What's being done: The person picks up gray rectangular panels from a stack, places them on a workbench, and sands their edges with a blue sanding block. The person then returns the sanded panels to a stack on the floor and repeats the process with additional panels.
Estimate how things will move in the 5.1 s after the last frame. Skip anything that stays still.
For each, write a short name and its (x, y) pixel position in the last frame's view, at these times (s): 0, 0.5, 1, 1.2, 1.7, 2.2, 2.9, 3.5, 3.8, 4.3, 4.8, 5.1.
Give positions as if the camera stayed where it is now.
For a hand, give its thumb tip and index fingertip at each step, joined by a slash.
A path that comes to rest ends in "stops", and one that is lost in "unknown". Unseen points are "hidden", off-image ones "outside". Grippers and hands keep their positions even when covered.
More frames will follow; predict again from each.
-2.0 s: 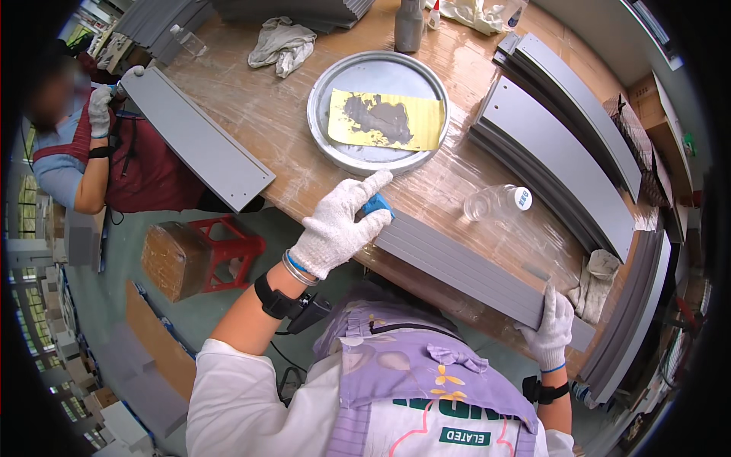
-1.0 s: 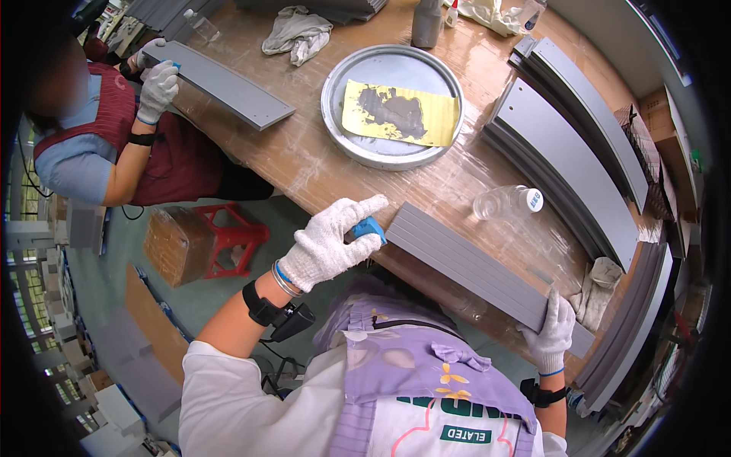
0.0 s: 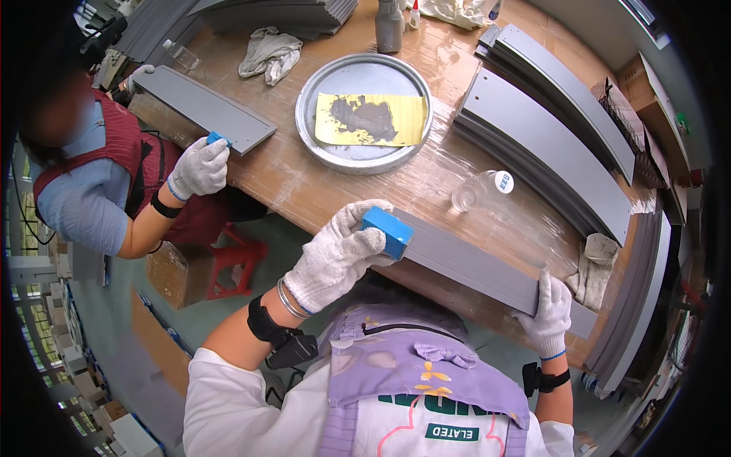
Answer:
blue sanding block: (387, 232) (535, 262) (546, 253) (539, 254) (551, 258) (617, 320) (594, 328) (589, 323) (594, 316) (590, 324) (591, 320) (585, 336)
bundle of gray panels: (480, 268) (511, 284) (540, 287) (540, 289) (540, 289) (529, 294) (527, 292) stops
left hand: (375, 231)/(383, 203) (538, 264)/(528, 241) (549, 257)/(537, 235) (545, 256)/(536, 239) (541, 264)/(537, 248) (510, 316)/(545, 271) (501, 310)/(543, 270) stops
right hand: (518, 316)/(545, 271) (510, 311)/(540, 266) (519, 297)/(544, 259) (529, 277)/(549, 242) (546, 272)/(557, 245) (611, 321)/(619, 308) (600, 329)/(601, 314) (588, 324)/(597, 309) (591, 320)/(601, 306) (587, 328)/(596, 314) (588, 322)/(599, 309) (582, 336)/(593, 322)

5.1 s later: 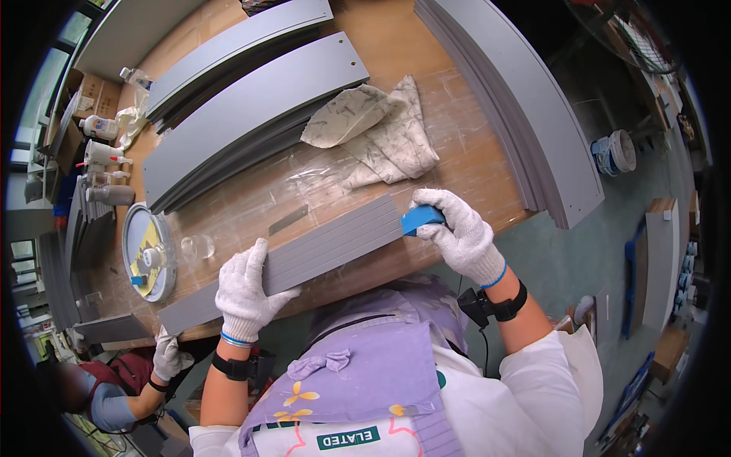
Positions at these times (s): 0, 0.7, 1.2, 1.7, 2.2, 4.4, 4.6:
blue sanding block: (423, 221) (426, 232) (402, 184) (429, 205) (449, 226) (164, 271) (164, 271)
bundle of gray panels: (284, 265) (284, 265) (284, 266) (284, 265) (284, 267) (211, 307) (237, 296)
right hand: (420, 225)/(416, 194) (423, 238)/(420, 208) (400, 196)/(405, 162) (425, 215)/(430, 181) (449, 231)/(442, 199) (191, 267)/(212, 260) (365, 171)/(401, 178)

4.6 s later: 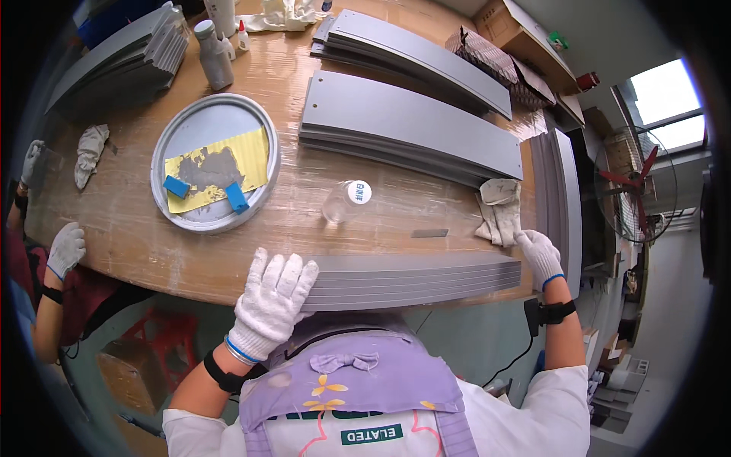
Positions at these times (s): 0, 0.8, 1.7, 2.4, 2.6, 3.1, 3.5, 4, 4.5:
bundle of gray panels: (400, 281) (380, 292) (299, 357) outside outside outside outside outside outside
left hand: (303, 313)/(313, 267) (248, 271)/(252, 287) (212, 390)/(226, 379) outside outside outside outside outside outside
right hand: (517, 234)/(519, 246) (495, 278)/(489, 271) (429, 255)/(423, 256) (145, 373)/(154, 354) (125, 367)/(136, 351) (106, 413)/(113, 404) (121, 456)/(123, 447) outside unknown

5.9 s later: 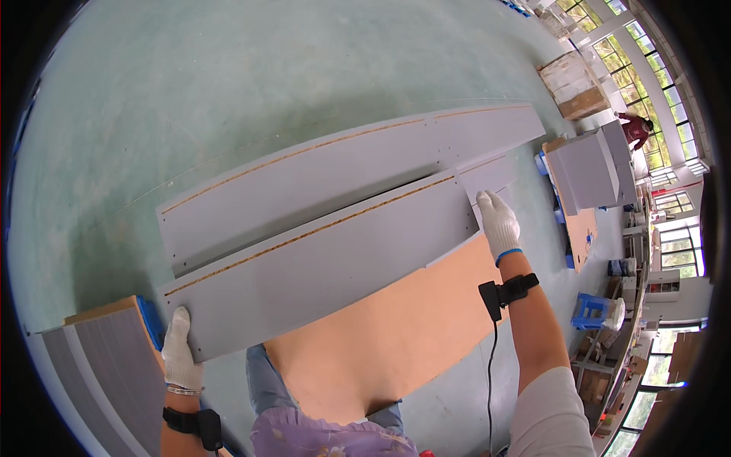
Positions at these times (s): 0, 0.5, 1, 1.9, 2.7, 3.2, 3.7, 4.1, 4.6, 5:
bundle of gray panels: (331, 263) (331, 259) (328, 259) (363, 231) (357, 226) (356, 231) (347, 231) (325, 248) (316, 248) (320, 244)
left hand: (178, 310)/(189, 304) (181, 302)/(194, 297) (184, 305)/(197, 297) (271, 155)/(248, 135) (268, 154)/(242, 149) (267, 156)/(236, 148) (245, 154)/(206, 159) (250, 159)/(220, 161) (228, 176)/(216, 182) (173, 198)/(180, 189)
right hand: (479, 188)/(488, 196) (482, 186)/(465, 200) (471, 210)/(473, 185) (377, 256)/(351, 285) (326, 297)/(315, 254) (283, 296)/(281, 318) (270, 282)/(260, 295) (290, 282)/(268, 289) (302, 265)/(282, 284) (371, 267)/(346, 286)

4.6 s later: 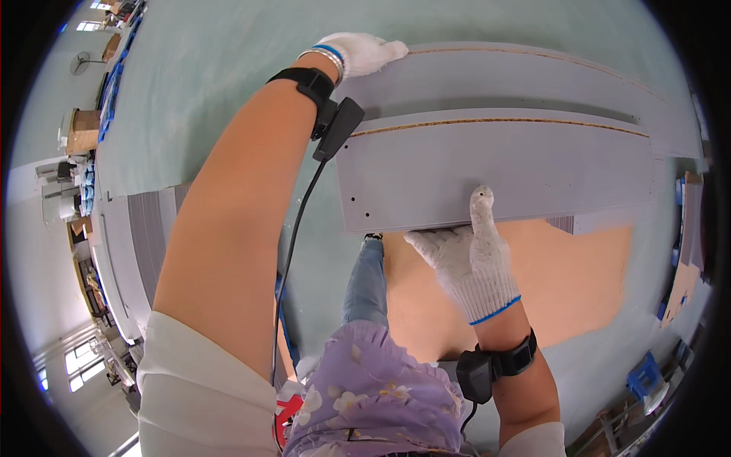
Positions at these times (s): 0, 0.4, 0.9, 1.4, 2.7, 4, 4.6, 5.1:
bundle of gray panels: (503, 169) (488, 167) (425, 192) (419, 207) (582, 386) (512, 231) (501, 224) (489, 221)
left hand: (402, 53)/(380, 61) (327, 54)/(336, 52) (377, 136)/(354, 145) (372, 166)/(355, 170) (296, 291)/(296, 280) (390, 223)/(384, 225) (388, 209)/(378, 213) (384, 228)/(383, 228)
right hand: (487, 184)/(441, 198) (552, 218)/(509, 228) (482, 204)/(444, 220) (471, 230)/(451, 228) (529, 333)/(516, 307) (499, 225)/(491, 223) (500, 220)/(493, 222) (503, 221)/(498, 219)

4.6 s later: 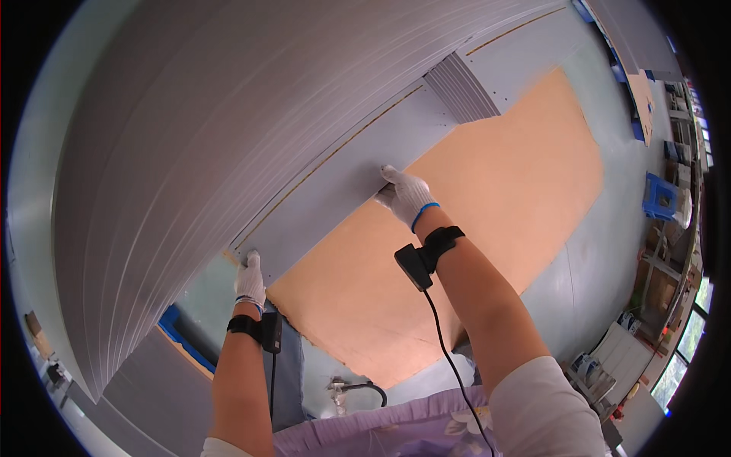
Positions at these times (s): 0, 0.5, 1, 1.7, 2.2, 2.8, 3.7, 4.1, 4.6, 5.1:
bundle of gray panels: (343, 183) (321, 193) (328, 190) (328, 190) (328, 190) (328, 190) hidden hidden hidden hidden
left hand: (251, 249)/(253, 256) (269, 270)/(270, 269) (247, 268)/(257, 268) (96, 337)/(98, 300) (73, 329)/(102, 310) (60, 318)/(96, 302) (140, 410)/(128, 370) unknown
right hand: (384, 166)/(380, 174) (391, 164)/(384, 166) (399, 159)/(395, 166) unknown

